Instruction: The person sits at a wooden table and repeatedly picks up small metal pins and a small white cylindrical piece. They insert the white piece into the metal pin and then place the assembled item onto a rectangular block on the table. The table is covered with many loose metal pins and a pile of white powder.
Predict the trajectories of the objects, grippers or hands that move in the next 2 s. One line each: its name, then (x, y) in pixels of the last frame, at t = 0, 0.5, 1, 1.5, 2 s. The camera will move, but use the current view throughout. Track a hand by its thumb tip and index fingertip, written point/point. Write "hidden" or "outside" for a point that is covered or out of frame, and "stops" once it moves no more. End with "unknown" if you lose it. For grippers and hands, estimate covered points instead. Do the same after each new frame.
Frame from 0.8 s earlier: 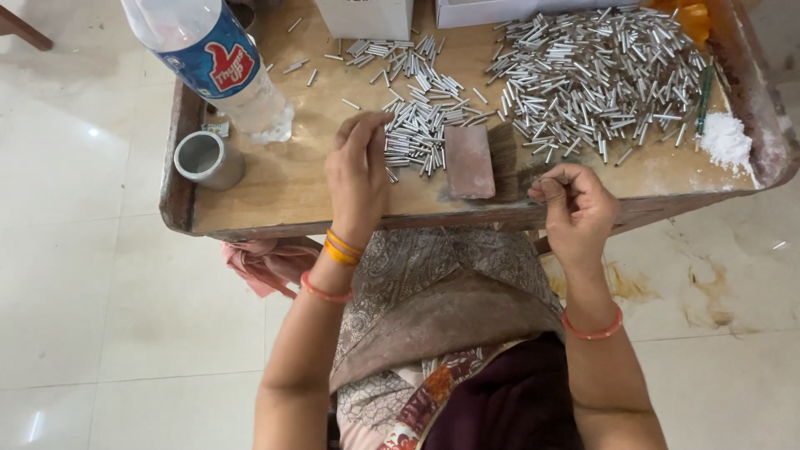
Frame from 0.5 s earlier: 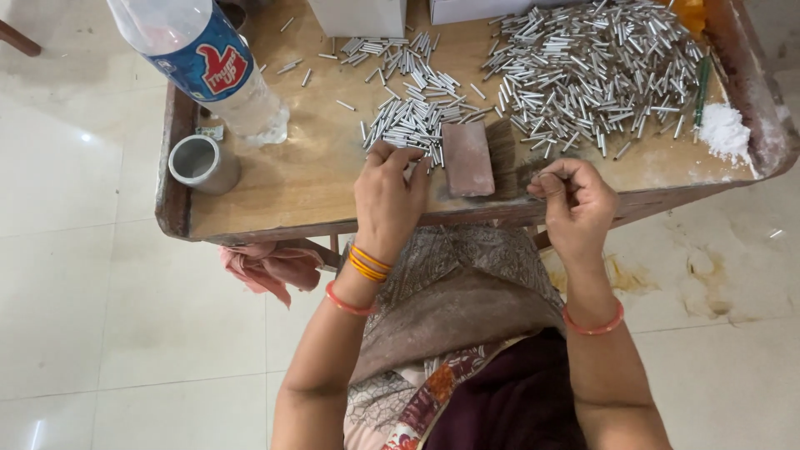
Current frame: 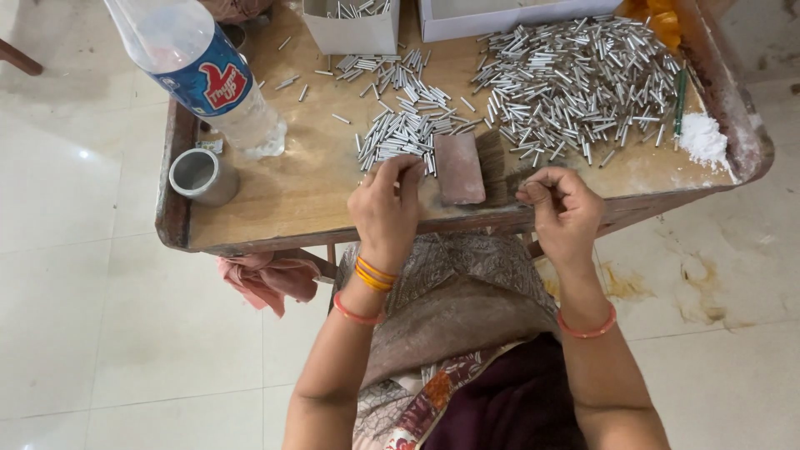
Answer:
small metal pin: hidden (492, 240) (487, 242) (471, 245) (469, 240)
left hand: (422, 168)/(417, 164) (482, 245)/(449, 203) (479, 245)/(430, 212) (462, 246)/(417, 218) (457, 246)/(405, 216)
right hand: (531, 181)/(532, 178) (509, 238)/(505, 235) (499, 237)/(502, 234) (481, 253)/(480, 241) (479, 263)/(486, 212)

